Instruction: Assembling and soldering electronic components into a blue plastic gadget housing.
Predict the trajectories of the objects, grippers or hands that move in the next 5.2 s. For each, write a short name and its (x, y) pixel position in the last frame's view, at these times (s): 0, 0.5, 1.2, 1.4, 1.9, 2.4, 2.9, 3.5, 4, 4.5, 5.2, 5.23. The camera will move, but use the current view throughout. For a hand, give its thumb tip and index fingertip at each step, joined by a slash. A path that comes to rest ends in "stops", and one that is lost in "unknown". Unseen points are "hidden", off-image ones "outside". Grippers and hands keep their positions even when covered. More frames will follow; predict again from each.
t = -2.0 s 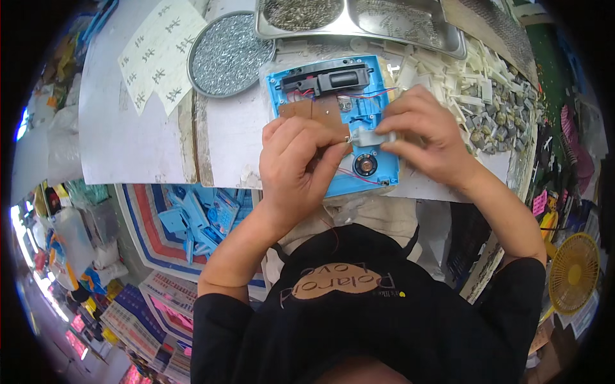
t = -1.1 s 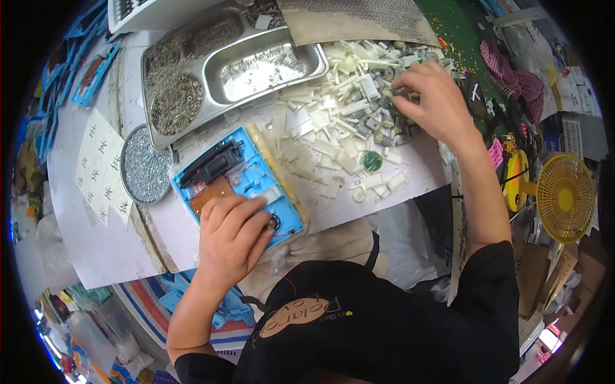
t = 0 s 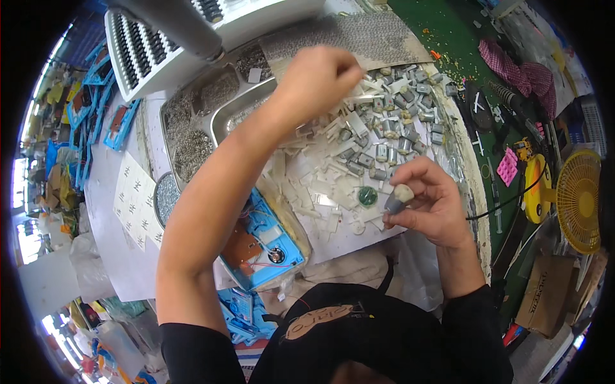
small silver motor: (399, 200) (409, 187) (374, 188) (326, 244) (302, 252) (292, 267) (291, 263) (341, 225) (321, 227) (272, 213) (263, 208) (263, 208)
left hand: (361, 74)/(351, 73) (358, 48)/(348, 41) (289, 272)/(290, 265) (299, 268)/(292, 254) (298, 271)/(282, 257) (287, 272)/(278, 271) (289, 271)/(277, 269) (263, 215)/(262, 204) (247, 214)/(244, 208) (235, 228)/(229, 225) stops
right hand: (392, 224)/(389, 180) (407, 209)/(401, 169) (384, 198)/(371, 174) (327, 257)/(317, 225) (304, 270)/(293, 240) (305, 273)/(285, 265) (308, 265)/(287, 262) (347, 237)/(342, 211) (330, 234)/(323, 214) (285, 214)/(273, 201) (277, 198)/(262, 193) (278, 199)/(263, 193)

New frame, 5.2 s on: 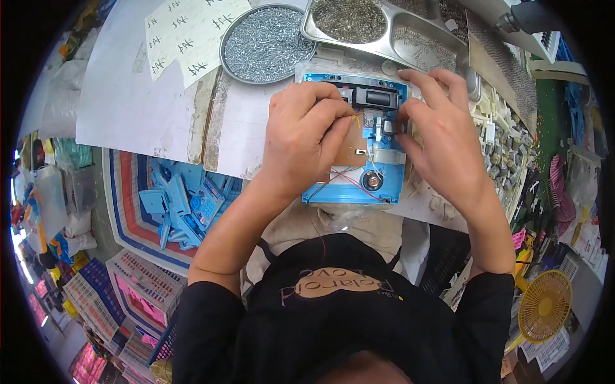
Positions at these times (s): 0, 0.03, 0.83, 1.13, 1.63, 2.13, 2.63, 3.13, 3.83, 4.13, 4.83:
left hand: (343, 121)/(344, 115) (342, 120)/(345, 114) (347, 141)/(358, 131) (350, 158)/(360, 144) (352, 157)/(360, 139) (339, 129)/(336, 126) (329, 110)/(324, 116) (383, 138)/(390, 122) (386, 134)/(389, 127) (378, 125)/(379, 119) (373, 133)/(376, 125)
right hand: (411, 130)/(411, 115) (411, 131)/(412, 116) (370, 126)/(363, 113) (373, 128)/(366, 119) (371, 139)/(367, 125) (378, 129)/(378, 114) (376, 127)/(378, 113) (400, 128)/(408, 122) (484, 174)/(492, 169) (541, 243)/(539, 233) (521, 229)/(518, 204)

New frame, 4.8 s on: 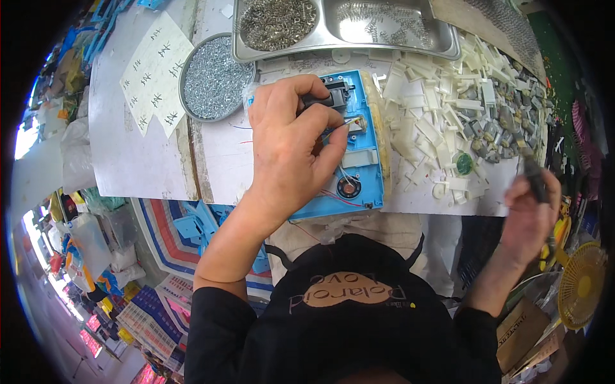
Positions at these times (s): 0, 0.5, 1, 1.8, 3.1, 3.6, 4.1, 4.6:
black-handled soldering iron: (534, 178) (443, 163) (442, 165) (441, 164) (452, 169) (450, 171) (443, 183) (434, 180)
right hand: (547, 208)/(542, 175) (432, 179)/(447, 155) (432, 180)/(445, 155) (430, 179)/(445, 155) (440, 183)/(458, 158) (439, 186)/(456, 160) (429, 194)/(447, 172) (419, 192)/(436, 173)

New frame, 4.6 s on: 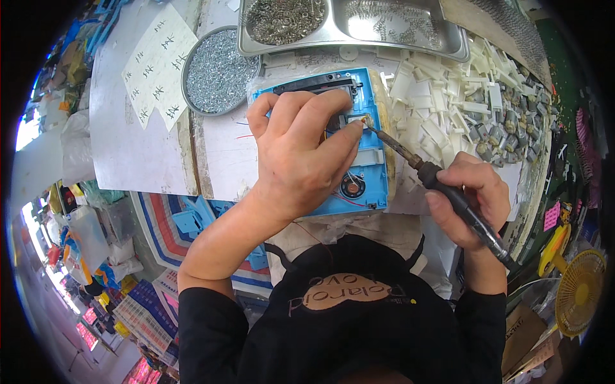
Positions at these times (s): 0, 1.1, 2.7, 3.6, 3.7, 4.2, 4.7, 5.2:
black-handled soldering iron: (439, 182) (463, 186) (437, 196) (445, 193) (445, 194) (430, 195) (428, 193) (441, 197)
left hand: (344, 137)/(361, 127) (344, 136)/(359, 127) (334, 174)/(338, 167) stops
right hand: (423, 194)/(441, 176) (447, 197)/(473, 181) (429, 211)/(436, 188) (438, 208)/(445, 185) (438, 209)/(445, 185) (420, 210)/(427, 187) (419, 208)/(426, 184) (434, 213)/(442, 189)

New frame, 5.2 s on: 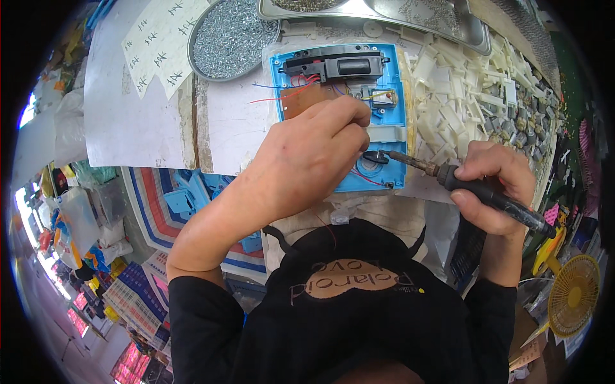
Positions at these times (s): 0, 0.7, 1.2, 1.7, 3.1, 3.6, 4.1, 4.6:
black-handled soldering iron: (461, 181) (475, 194) (485, 205) (509, 205) (526, 197) (525, 195) (529, 155) (515, 173)
small round black speaker: (376, 157) (391, 151) (401, 160) (369, 170) (375, 163) (370, 163) stops
left hand: (349, 152)/(358, 141) (367, 170)/(373, 147) (389, 176)/(398, 142) (354, 187)/(362, 156) (362, 175)/(376, 162) (359, 152)/(377, 145) (358, 154)/(371, 147) (352, 142)/(360, 136)
right hand: (452, 197)/(462, 174) (464, 207)/(478, 184) (473, 220)/(488, 197) (504, 226)/(519, 194) (525, 217)/(536, 188) (525, 216)/(536, 186) (534, 192)/(541, 147) (521, 201)/(527, 165)

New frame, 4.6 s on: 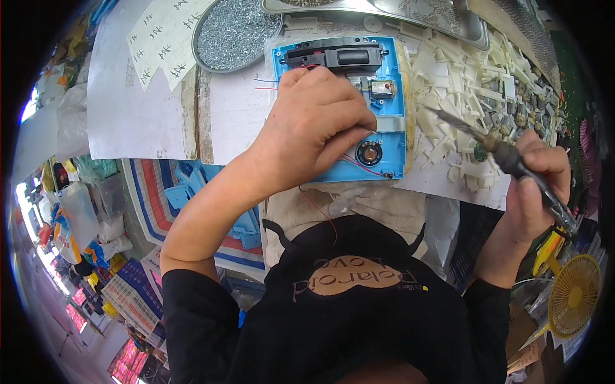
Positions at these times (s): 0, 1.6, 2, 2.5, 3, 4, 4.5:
black-handled soldering iron: (514, 163) (454, 156) (456, 157) (486, 163) (481, 166) (454, 157) (465, 163)
left hand: (351, 133)/(359, 127) (351, 141)/(360, 132) (351, 141)/(360, 132) (354, 146)/(365, 137) (352, 146)/(362, 137) stops
right hand: (520, 191)/(526, 155) (455, 174)/(460, 146) (459, 175)/(464, 146) (491, 188)/(500, 157) (484, 194)/(492, 159) (452, 175)/(459, 148) (466, 185)/(472, 154)

